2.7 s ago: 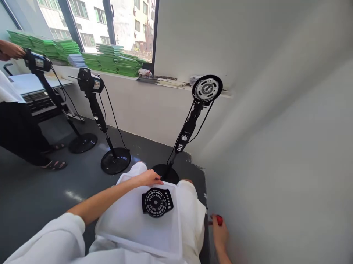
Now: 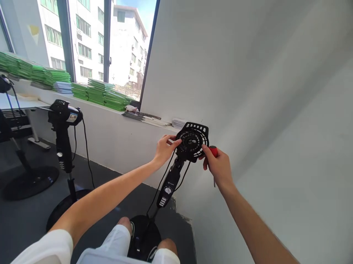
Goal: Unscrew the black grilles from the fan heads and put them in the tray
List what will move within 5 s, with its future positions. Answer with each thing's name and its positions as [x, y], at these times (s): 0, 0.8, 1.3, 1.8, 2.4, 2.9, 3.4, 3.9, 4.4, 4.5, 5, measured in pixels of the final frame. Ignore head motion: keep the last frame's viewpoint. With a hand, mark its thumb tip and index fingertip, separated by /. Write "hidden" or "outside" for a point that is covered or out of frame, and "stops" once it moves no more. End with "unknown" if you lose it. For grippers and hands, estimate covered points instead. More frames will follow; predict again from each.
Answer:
red-handled screwdriver: [213, 153] [209, 151] [209, 152] [190, 247] [164, 263] outside outside outside outside outside outside
small metal screw: hidden hidden hidden hidden hidden hidden hidden hidden outside outside [180, 211]
left hand: [181, 139]/[179, 139] [183, 136]/[183, 128] [184, 134]/[182, 127] [138, 205]/[140, 205] outside outside unknown
right hand: [202, 142]/[203, 155] [198, 143]/[200, 138] [200, 144]/[202, 140] [184, 236]/[183, 235] [162, 260]/[161, 253] [162, 261]/[161, 255] [162, 262]/[161, 255] outside/[163, 256] outside outside outside

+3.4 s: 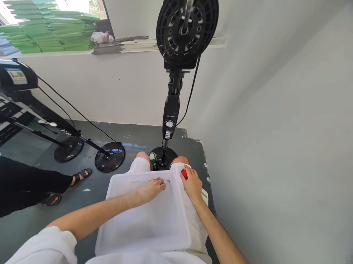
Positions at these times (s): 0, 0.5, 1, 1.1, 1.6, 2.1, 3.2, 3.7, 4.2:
black round fan grille: [185, 29] [185, 29] [185, 29] [185, 29] [185, 29] [185, 29] [204, 22] [201, 25] [198, 22]
red-handled screwdriver: [184, 175] [187, 176] [186, 209] [182, 212] [193, 202] [268, 12] [243, 6] [240, 20] hidden
small metal screw: hidden hidden [162, 198] [163, 198] [185, 136] [225, 24] hidden hidden hidden
right hand: [183, 173]/[182, 169] [185, 174]/[184, 170] [172, 202]/[169, 198] [169, 203]/[164, 199] [184, 189]/[176, 184] [228, 17]/[230, 28] [215, 15]/[219, 18] [215, 11]/[221, 8] unknown

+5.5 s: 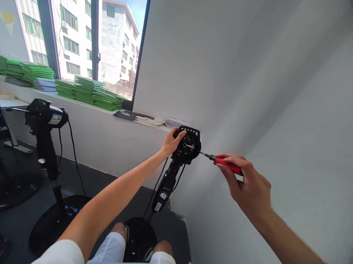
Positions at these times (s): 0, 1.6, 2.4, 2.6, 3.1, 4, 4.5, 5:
red-handled screwdriver: [226, 164] [213, 142] [217, 148] [216, 145] [217, 146] [219, 144] [215, 148] [218, 149]
right hand: [219, 162]/[221, 161] [205, 143]/[218, 138] [211, 147]/[217, 146] [212, 146]/[219, 146] [209, 145]/[219, 146] [215, 144]/[219, 142] [211, 147]/[214, 141] [209, 146]/[216, 146]

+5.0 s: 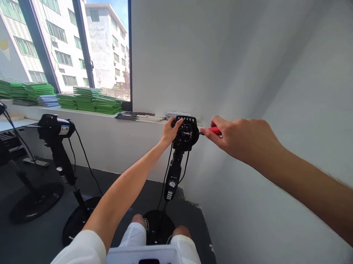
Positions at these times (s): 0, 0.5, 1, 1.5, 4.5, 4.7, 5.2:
red-handled screwdriver: [213, 131] [214, 129] [217, 130] [218, 130] hidden [206, 242] outside
left hand: [183, 117]/[178, 125] [183, 117]/[178, 125] [182, 117]/[177, 125] [182, 117]/[177, 125] [153, 240]/[157, 244] [149, 263]/[155, 262] outside/[157, 259]
right hand: [204, 130]/[212, 129] [205, 127]/[215, 130] [207, 125]/[219, 133] [208, 128]/[218, 132] unknown

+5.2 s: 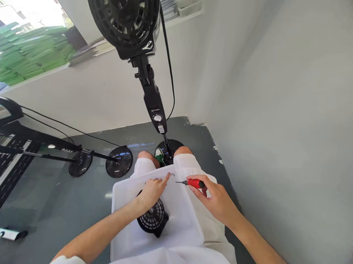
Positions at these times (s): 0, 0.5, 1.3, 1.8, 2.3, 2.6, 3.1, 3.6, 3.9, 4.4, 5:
black round fan grille: [126, 16] [126, 16] [126, 16] [126, 16] [126, 16] [126, 16] [151, 3] [149, 5] [152, 4] [149, 6] [153, 7]
red-handled screwdriver: [193, 183] [196, 191] hidden hidden [195, 109] hidden outside outside outside outside outside
small metal screw: hidden hidden [177, 175] [175, 159] [170, 115] outside hidden hidden hidden hidden hidden
left hand: [163, 185]/[169, 174] [165, 182]/[171, 176] [175, 182]/[184, 180] unknown
right hand: [191, 185]/[187, 180] [194, 192]/[189, 188] unknown

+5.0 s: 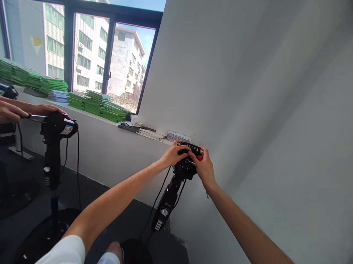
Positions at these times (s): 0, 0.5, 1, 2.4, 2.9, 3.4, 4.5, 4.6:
red-handled screwdriver: [200, 157] [198, 157] [227, 153] [199, 173] [205, 160] [204, 158] [201, 147] [203, 146]
right hand: [189, 150]/[196, 146] [191, 148]/[195, 146] [246, 134]/[241, 150] [196, 174]/[193, 170] [202, 159]/[203, 157] [206, 157]/[206, 158] [210, 151]/[195, 153] [208, 149]/[197, 151]

